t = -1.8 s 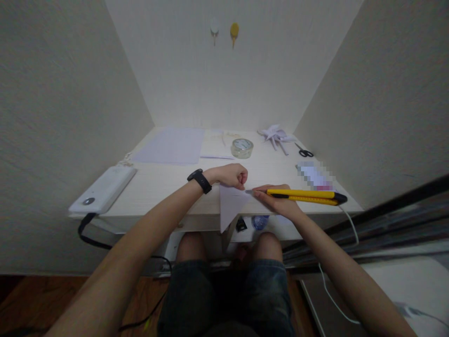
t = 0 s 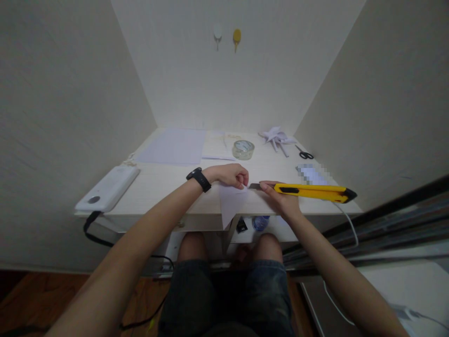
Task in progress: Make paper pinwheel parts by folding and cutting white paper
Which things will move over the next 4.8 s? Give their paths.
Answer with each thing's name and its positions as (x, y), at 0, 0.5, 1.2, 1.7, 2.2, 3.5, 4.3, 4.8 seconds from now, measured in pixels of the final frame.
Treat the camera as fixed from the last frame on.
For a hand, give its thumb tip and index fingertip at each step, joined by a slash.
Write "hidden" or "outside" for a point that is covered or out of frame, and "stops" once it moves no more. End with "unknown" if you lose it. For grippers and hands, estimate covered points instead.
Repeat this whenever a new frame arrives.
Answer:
yellow utility knife: (304, 191) (303, 188) (292, 186) (290, 182) (298, 185) (300, 193) stops
folded white paper: (232, 199) (238, 190) (239, 197) (246, 193) (244, 190) (242, 191) (232, 195) (241, 188)
left hand: (240, 189)/(245, 187) (248, 216)/(236, 201) (221, 207)/(229, 211) (236, 208)/(240, 205) (240, 196)/(242, 193) (238, 205)/(245, 205) (238, 186)/(230, 188) (239, 199)/(236, 193)
right hand: (261, 185)/(259, 185) (268, 181)/(267, 181) (261, 189)/(260, 187) (262, 185)/(261, 182) (270, 179)/(270, 177) (260, 199)/(258, 197) stops

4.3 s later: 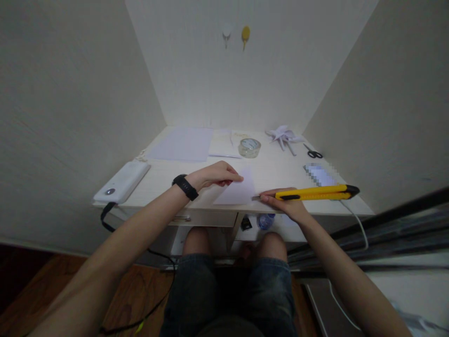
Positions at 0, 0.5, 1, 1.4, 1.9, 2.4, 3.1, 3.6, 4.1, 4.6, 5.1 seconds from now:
yellow utility knife: (307, 194) (308, 194) (308, 196) (308, 194) (302, 189) (305, 194) (306, 196) (306, 199) (306, 201) stops
folded white paper: (238, 191) (247, 185) stops
left hand: (244, 183)/(235, 185) (244, 196)/(241, 190) stops

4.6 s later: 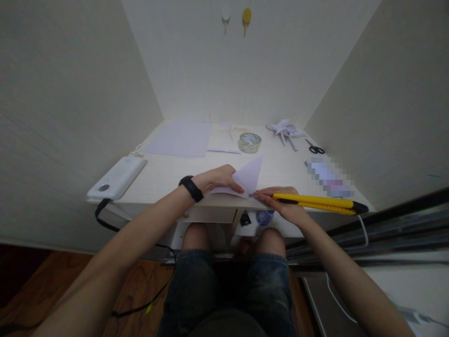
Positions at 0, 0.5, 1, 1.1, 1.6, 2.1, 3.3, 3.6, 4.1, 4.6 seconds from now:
yellow utility knife: (309, 201) (309, 201) (309, 202) (310, 199) (311, 190) (309, 184) (302, 179) (297, 174) (297, 179) (309, 180)
folded white paper: (246, 180) (245, 180) (243, 179) (243, 179) (242, 181) (243, 184) (251, 186) (253, 184) (242, 173) (247, 167)
left hand: (242, 193)/(242, 188) (243, 192)/(242, 187) (243, 190)/(243, 185) (243, 190)/(243, 185) (241, 190)/(243, 185) (241, 203)/(242, 177) (250, 201)/(243, 190) (245, 192)/(246, 183) (238, 172)/(241, 167) (239, 170)/(243, 159)
right hand: (260, 196)/(255, 195) (259, 196)/(255, 196) (259, 195)/(255, 195) (260, 195)/(257, 195) (272, 189)/(271, 185) (274, 179)/(275, 178) (272, 176)/(270, 174) (272, 167)/(272, 165) (266, 176)/(265, 174) (272, 167)/(273, 165)

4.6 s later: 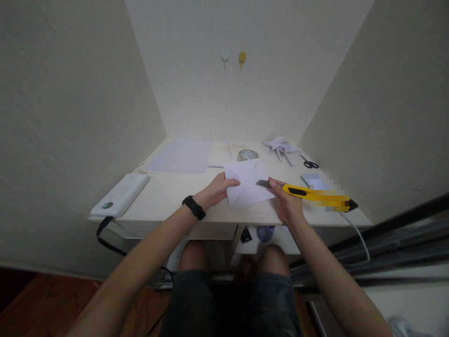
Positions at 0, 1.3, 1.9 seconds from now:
yellow utility knife: (307, 195) (283, 201) (283, 202)
folded white paper: (248, 183) (238, 173) (238, 174)
left hand: (240, 185)/(244, 175) (233, 175)/(234, 167) (234, 175)/(236, 166)
right hand: (271, 182)/(272, 180) (246, 180)/(246, 176) (247, 179)/(247, 176)

